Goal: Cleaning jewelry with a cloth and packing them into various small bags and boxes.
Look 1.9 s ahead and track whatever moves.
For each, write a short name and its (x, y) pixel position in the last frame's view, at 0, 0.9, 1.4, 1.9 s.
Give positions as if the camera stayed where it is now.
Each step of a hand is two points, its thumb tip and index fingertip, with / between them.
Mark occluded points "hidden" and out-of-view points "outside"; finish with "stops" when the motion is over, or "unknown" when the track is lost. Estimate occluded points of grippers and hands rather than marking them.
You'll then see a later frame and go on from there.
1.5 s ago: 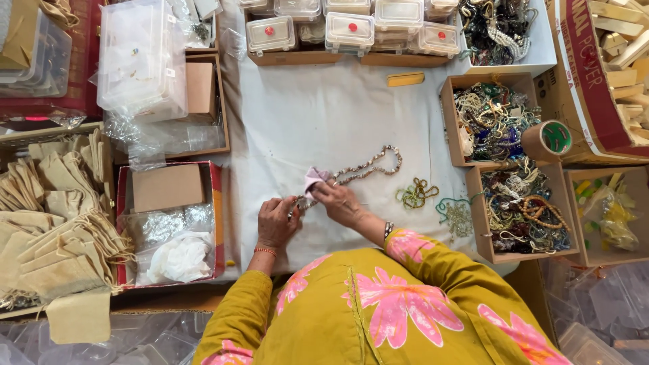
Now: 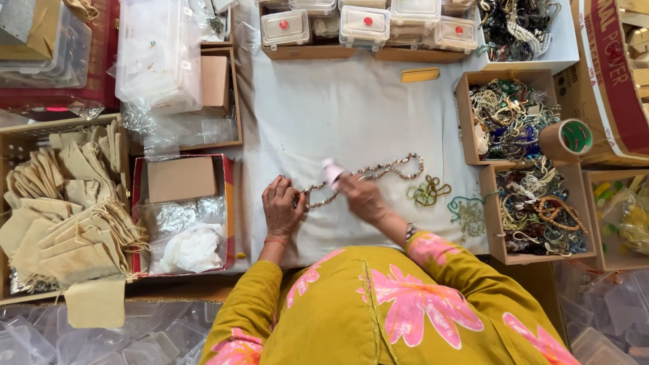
pale pink cleaning cloth: (333, 171) (328, 183) (410, 149) (332, 168)
right hand: (356, 187)/(345, 182) (351, 194)/(344, 186) (415, 168)/(409, 162) (352, 181)/(341, 174)

